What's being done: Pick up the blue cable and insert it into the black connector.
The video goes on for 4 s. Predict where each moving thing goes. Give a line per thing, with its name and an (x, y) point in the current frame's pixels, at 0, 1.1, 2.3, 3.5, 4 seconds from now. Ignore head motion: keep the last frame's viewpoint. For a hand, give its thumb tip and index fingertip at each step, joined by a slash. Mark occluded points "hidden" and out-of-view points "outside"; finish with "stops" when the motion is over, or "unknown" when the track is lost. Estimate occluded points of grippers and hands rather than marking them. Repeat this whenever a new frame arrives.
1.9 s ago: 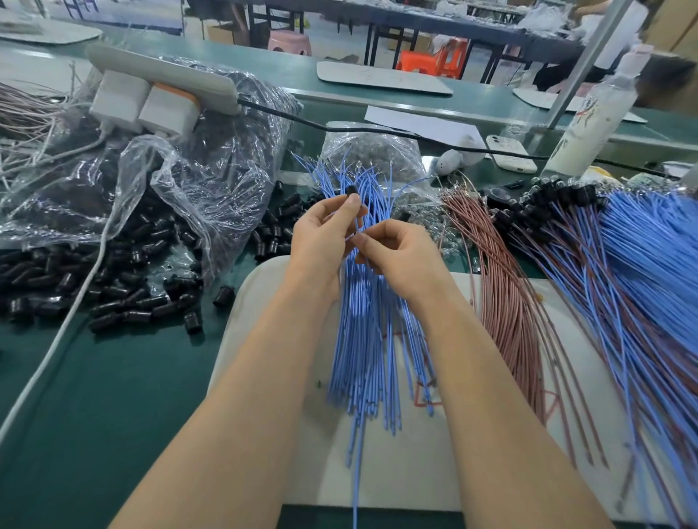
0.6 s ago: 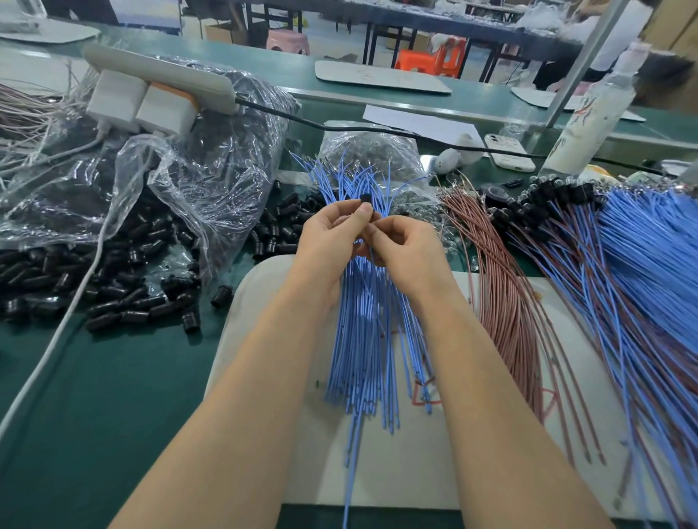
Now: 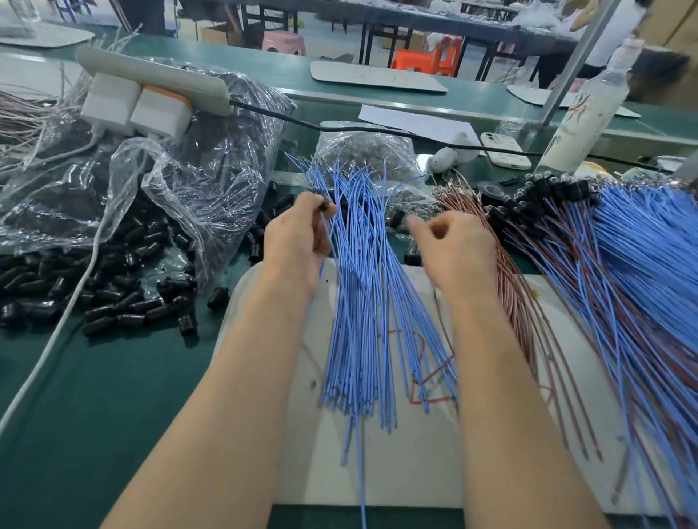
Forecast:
black connector: (326, 204) (379, 220) (339, 194) (386, 224) (385, 203)
blue cable: (353, 365) (360, 373) (371, 361) (382, 372) (378, 368)
brown cable: hidden (487, 298) (504, 202) (544, 171) (483, 208)
left hand: (324, 201)/(333, 206) (376, 216)/(388, 221) (341, 201)/(343, 199) (385, 226)/(388, 213) (384, 207)/(388, 199)
right hand: (407, 216)/(416, 238) (459, 219)/(461, 200) (451, 175)/(445, 175) (484, 165)/(473, 175) (405, 184)/(394, 181)

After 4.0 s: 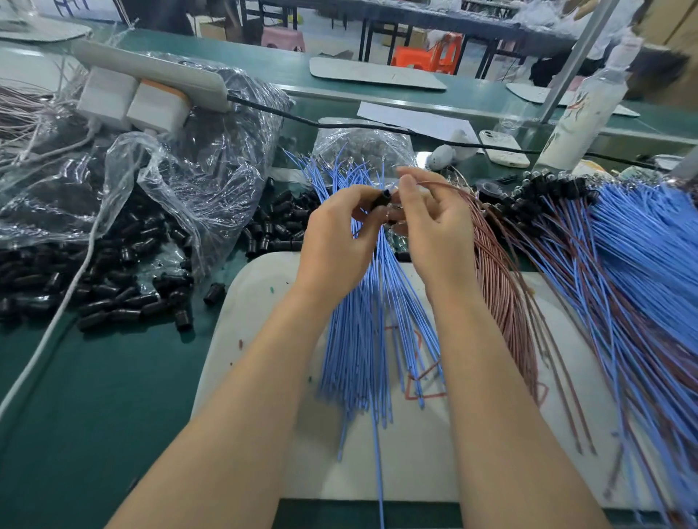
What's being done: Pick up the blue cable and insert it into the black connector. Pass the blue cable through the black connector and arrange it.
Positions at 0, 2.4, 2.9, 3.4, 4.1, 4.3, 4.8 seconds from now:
black connector: (382, 200) hidden (361, 202) (370, 210) (374, 207) (380, 203) (387, 197)
blue cable: (373, 365) (334, 361) (314, 363) (315, 362) (315, 359) (314, 360) (310, 366)
brown cable: (480, 205) (337, 350) (326, 363) (326, 362) (324, 365) (320, 367) (327, 370)
right hand: (401, 181)/(391, 178) (337, 252)/(345, 262) (443, 232)/(426, 225) (404, 239)/(403, 228) (377, 212)/(376, 201) (377, 208)/(379, 202) (378, 204)/(383, 199)

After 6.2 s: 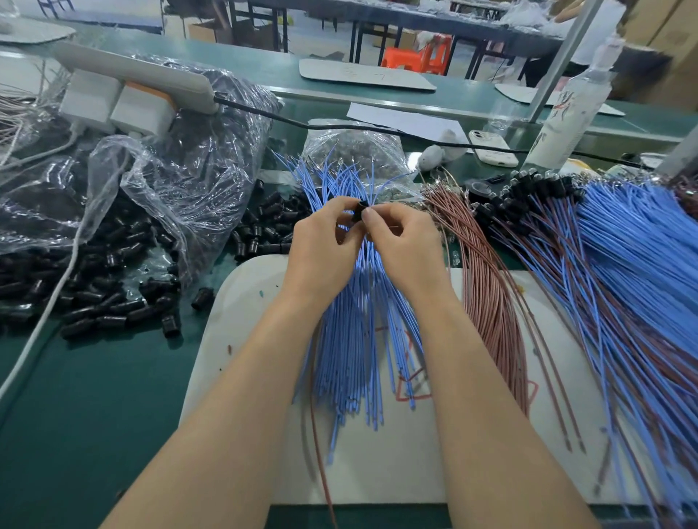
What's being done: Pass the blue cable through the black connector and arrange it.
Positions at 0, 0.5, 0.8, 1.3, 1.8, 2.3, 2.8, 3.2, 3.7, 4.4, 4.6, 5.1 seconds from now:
black connector: (361, 208) (351, 200) (350, 201) (349, 201) (350, 200) (355, 210) (361, 214) (364, 204) (371, 206) (363, 211) (370, 208) (356, 215)
brown cable: (313, 371) (306, 376) (308, 374) (308, 374) (308, 374) (307, 373) (306, 376) (304, 377) (303, 384) (302, 383) (300, 403) (296, 405)
left hand: (361, 220)/(364, 203) (357, 206)/(353, 199) (354, 206)/(351, 197) (354, 205)/(351, 197) (354, 205)/(351, 197) (357, 219)/(359, 206) (363, 225)/(369, 211) (363, 213)/(367, 200) (369, 220)/(375, 203) (356, 227)/(368, 210) (367, 227)/(368, 210) (359, 221)/(362, 221)
right hand: (367, 210)/(358, 212) (430, 241)/(434, 227) (437, 245)/(427, 212) (441, 249)/(447, 226) (453, 244)/(441, 226) (446, 244)/(432, 236) (445, 245)/(437, 234) (405, 219)/(386, 205) (371, 227)/(366, 237) (353, 210)/(367, 209) (364, 200)/(373, 208) (403, 220)/(386, 222)

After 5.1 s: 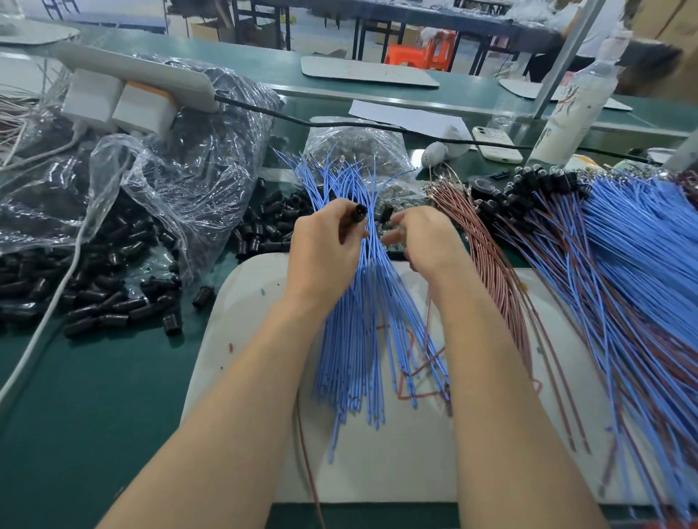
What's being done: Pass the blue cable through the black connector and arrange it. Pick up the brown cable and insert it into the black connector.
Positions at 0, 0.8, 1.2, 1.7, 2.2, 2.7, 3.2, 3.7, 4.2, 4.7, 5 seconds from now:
black connector: (358, 213) (356, 211) (355, 211) (355, 213) (371, 223) (372, 222) (351, 213) (352, 206) (359, 213) (368, 219) (366, 225)
blue cable: hidden hidden hidden hidden (296, 356) (265, 350) (232, 344) (234, 340) stops
brown cable: (298, 404) (301, 399) (301, 402) (300, 407) (298, 384) stops
small metal piece: hidden (370, 201) (367, 206) (362, 209) (382, 215) (382, 216) (385, 204) (366, 197) (368, 207) (379, 214) (385, 215)
left hand: (360, 219)/(363, 218) (349, 218)/(356, 217) (353, 216)/(356, 217) (353, 214)/(355, 222) (370, 233)/(373, 222) (368, 226)/(375, 220) (353, 222)/(356, 210) (347, 217)/(360, 202) (356, 223)/(369, 207) (369, 225)/(375, 226) (367, 231)/(370, 230)
right hand: (405, 217)/(388, 219) (379, 192)/(384, 194) (372, 190)/(371, 196) (367, 193)/(366, 198) (383, 204)/(381, 212) (384, 207)/(382, 210) (391, 203)/(391, 202) (375, 202)/(368, 193) (377, 208)/(367, 202) (382, 206)/(383, 205) (392, 209)/(391, 202)

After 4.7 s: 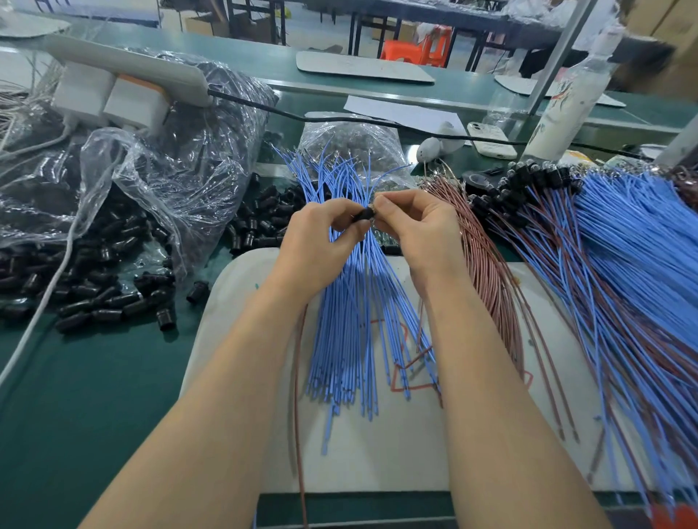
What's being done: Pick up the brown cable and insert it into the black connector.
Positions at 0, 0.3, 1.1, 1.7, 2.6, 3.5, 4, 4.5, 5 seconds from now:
black connector: (363, 214) (361, 220) (352, 212) (353, 206) (366, 209) (362, 210) (358, 204) (348, 208) (350, 207)
blue cable: (230, 331) (229, 332) (231, 329) (230, 332) hidden (238, 324) (250, 314) (238, 324) (238, 325)
brown cable: (296, 376) (293, 374) (291, 373) (289, 379) (286, 381) (285, 416) (279, 454) (273, 498) (274, 502)
small metal piece: (374, 208) (380, 210) (375, 202) (372, 195) (376, 205) hidden hidden (371, 193) (363, 199)
left hand: (364, 220)/(370, 220) (362, 225)/(364, 225) (354, 221)/(355, 210) (353, 217)/(358, 202) (363, 213)/(368, 205) (360, 221)/(354, 204) (346, 222)/(342, 231) (340, 213)/(342, 217) (343, 209)/(342, 216)
right hand: (377, 201)/(377, 199) (387, 204)/(386, 196) (443, 229)/(433, 220) (377, 202)/(375, 188) (382, 207)/(378, 198) (357, 208)/(359, 207) (343, 203)/(352, 202) (376, 201)/(373, 190) (369, 198)/(366, 194)

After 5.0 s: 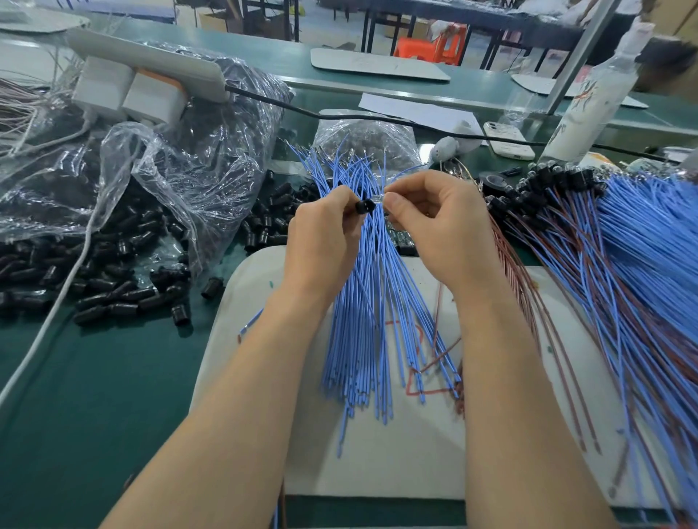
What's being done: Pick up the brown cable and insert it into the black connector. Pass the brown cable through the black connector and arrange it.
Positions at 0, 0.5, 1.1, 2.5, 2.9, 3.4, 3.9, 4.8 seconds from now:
black connector: (365, 206) (371, 211) (383, 222) outside hidden hidden hidden hidden
blue cable: (251, 322) (254, 318) (306, 341) (633, 83) (606, 301) hidden hidden hidden
brown cable: (284, 502) (286, 502) (281, 456) (635, 72) (602, 297) hidden hidden hidden
small metal piece: (381, 197) (381, 207) (394, 215) hidden hidden hidden hidden hidden
left hand: (358, 207)/(357, 215) (360, 206)/(358, 212) (381, 229)/(388, 219) outside (618, 255)/(585, 278) (340, 133)/(346, 144) (219, 126)/(225, 123) (328, 180)/(331, 181)
right hand: (387, 197)/(383, 193) (387, 200)/(382, 203) (396, 214)/(393, 212) (661, 153)/(626, 176) (642, 292)/(638, 281) (345, 195)/(346, 186) (287, 201)/(276, 183) (356, 211)/(350, 208)

